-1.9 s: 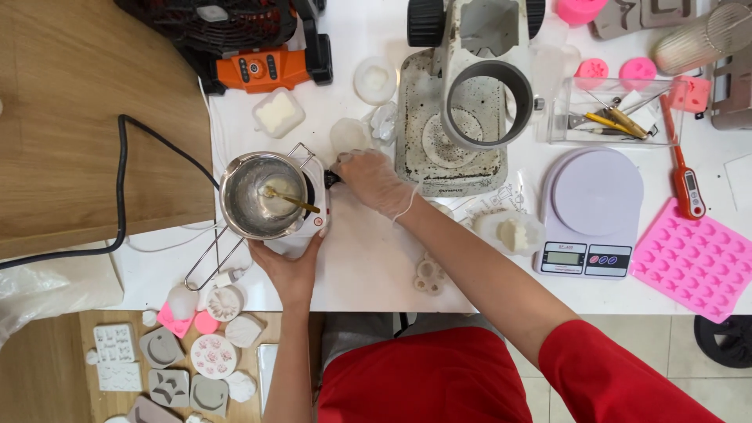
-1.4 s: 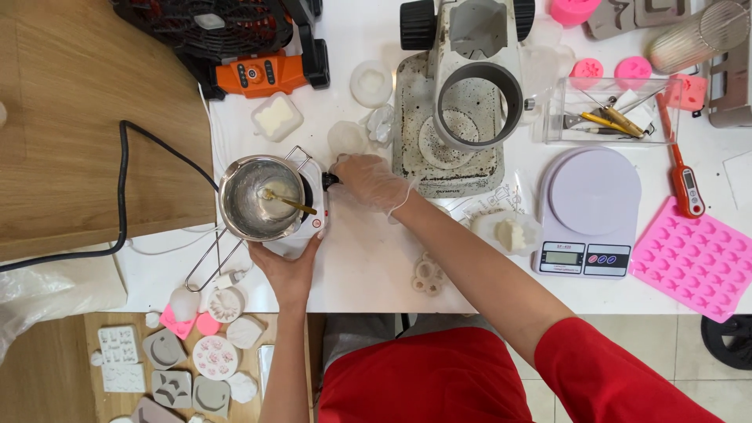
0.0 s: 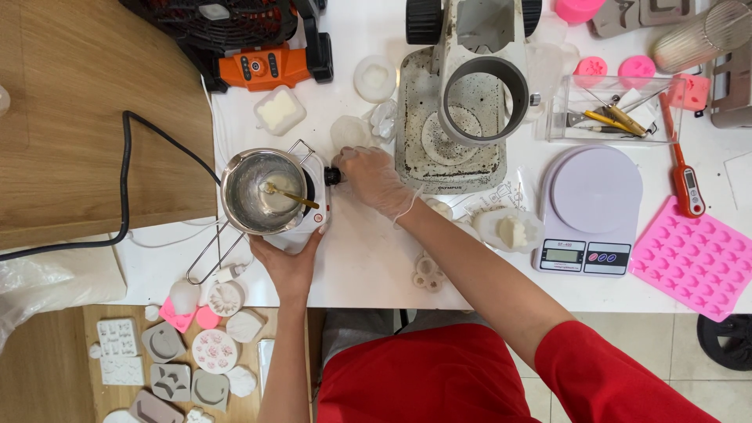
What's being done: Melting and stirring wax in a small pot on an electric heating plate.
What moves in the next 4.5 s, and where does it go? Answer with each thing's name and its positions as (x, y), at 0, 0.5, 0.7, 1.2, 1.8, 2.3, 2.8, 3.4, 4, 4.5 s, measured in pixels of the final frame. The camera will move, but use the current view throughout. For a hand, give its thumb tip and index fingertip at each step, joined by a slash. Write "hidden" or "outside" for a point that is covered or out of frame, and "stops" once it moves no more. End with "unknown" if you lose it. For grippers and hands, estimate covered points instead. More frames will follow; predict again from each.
right hand: (346, 166)/(341, 166) (346, 170)/(339, 166) (345, 179)/(340, 163) (337, 160)/(341, 169) (346, 161)/(341, 168) (346, 167)/(342, 169) (344, 167)/(341, 167) (341, 167)/(342, 166) (344, 166)/(346, 169) (337, 180)/(345, 168)

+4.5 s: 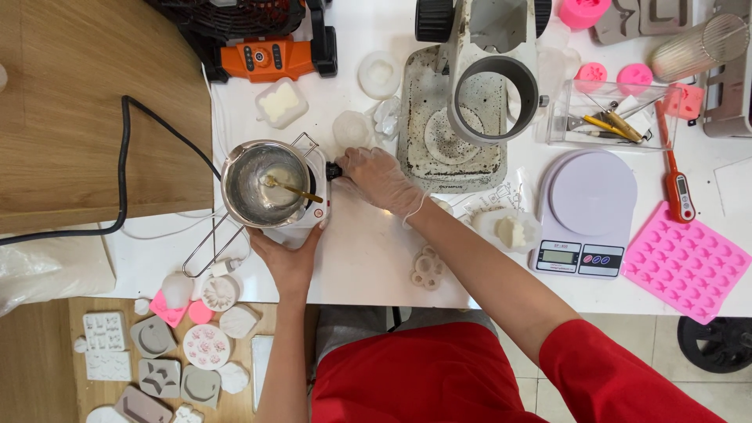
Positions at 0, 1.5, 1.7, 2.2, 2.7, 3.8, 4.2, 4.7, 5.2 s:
right hand: (339, 176)/(348, 164) (350, 164)/(349, 165) (339, 178)/(347, 165) (335, 183)/(345, 165) (343, 169)/(346, 161) (350, 167)/(344, 162) (360, 182)/(345, 160) (360, 176)/(345, 159) (357, 174)/(346, 158)

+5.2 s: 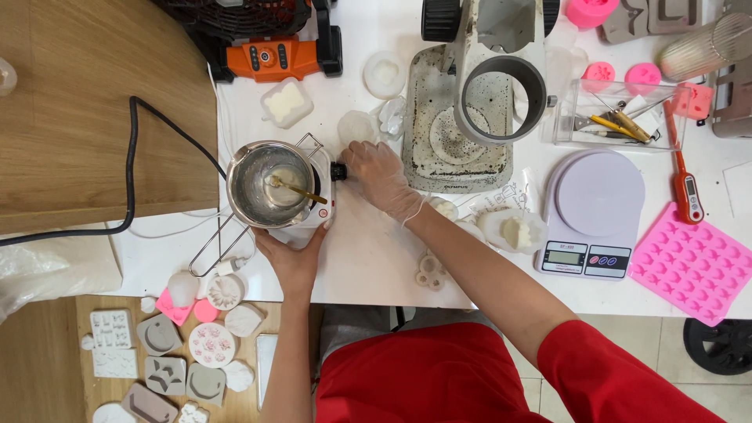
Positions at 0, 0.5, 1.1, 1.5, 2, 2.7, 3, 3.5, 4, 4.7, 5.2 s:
gold metal spoon: (298, 190) (298, 190) (298, 190) (298, 190) (298, 190) (298, 190) (298, 190) (298, 190) (298, 190) (275, 199) (286, 186)
left hand: (327, 225)/(255, 217) (329, 220)/(257, 215) (329, 221)/(255, 215) (328, 221)/(256, 216) (329, 222)/(256, 217) (329, 221)/(254, 217) (330, 219)/(255, 216) (328, 223)/(255, 218) (324, 216)/(255, 210) (201, 283)/(151, 273) (243, 261)/(250, 250)
right hand: (360, 174)/(350, 158) (366, 188)/(352, 162) (367, 190)/(349, 160) (363, 186)/(350, 161) (365, 183)/(350, 158) (358, 168)/(350, 161) (354, 163)/(350, 163) (351, 179)/(352, 161) (349, 151)/(359, 151) (315, 182)/(326, 197) (319, 150)/(337, 160)

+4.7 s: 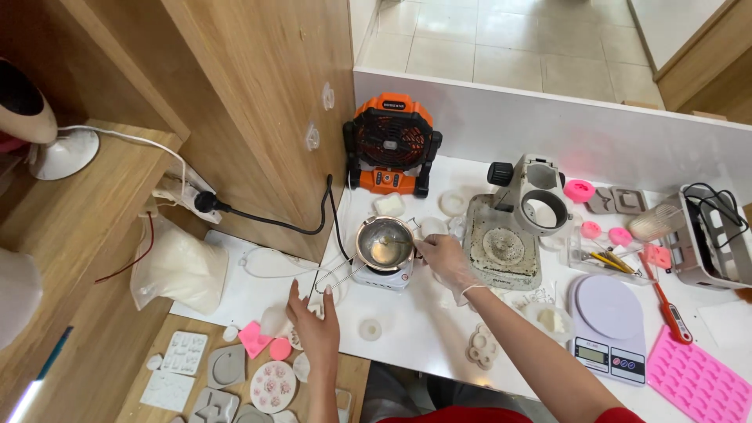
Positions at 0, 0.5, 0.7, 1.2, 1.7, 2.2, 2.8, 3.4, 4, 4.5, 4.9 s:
gold metal spoon: (401, 242) (411, 235) (413, 237) (415, 233) (411, 240) (416, 241) (416, 240) (416, 241) (415, 235) (414, 230) (414, 226)
left hand: (332, 294)/(297, 283) (353, 292)/(351, 291) (363, 290)/(354, 285) (372, 293)/(367, 275) (370, 291)/(362, 273) stops
right hand: (418, 243)/(418, 257) (428, 222)/(431, 234) (430, 221)/(432, 232) (430, 221)/(436, 230) (421, 230)/(428, 237) (428, 228)/(436, 237) (427, 233)/(434, 243) (427, 235)/(431, 243) (427, 227)/(432, 237) (428, 224)/(427, 218) (437, 213)/(422, 216)

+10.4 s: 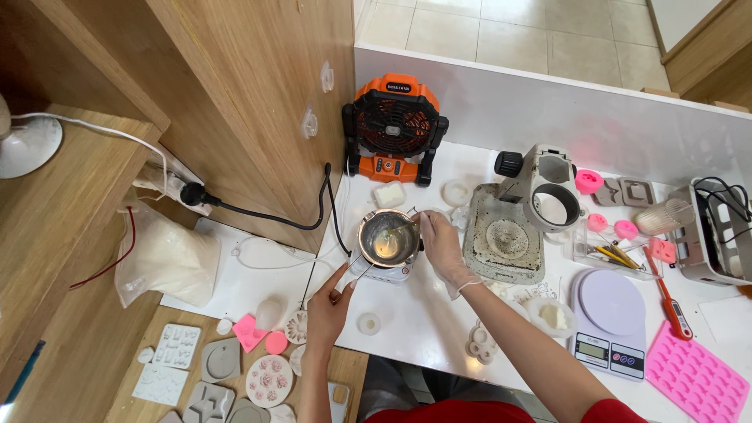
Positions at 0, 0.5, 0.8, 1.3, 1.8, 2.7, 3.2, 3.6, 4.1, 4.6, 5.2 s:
gold metal spoon: (404, 224) (399, 238) (401, 229) (406, 234) (407, 231) (408, 233) (407, 227) (408, 232) (413, 241) (407, 236) (404, 244)
right hand: (424, 214)/(413, 220) (413, 220)/(406, 230) (418, 216)/(406, 224) (423, 218)/(414, 228) (429, 218)/(419, 224) (427, 219)/(418, 229) (425, 220)/(414, 224) (426, 221)/(415, 226) (426, 226)/(417, 239) (424, 231)/(413, 235) (425, 236)/(414, 242)

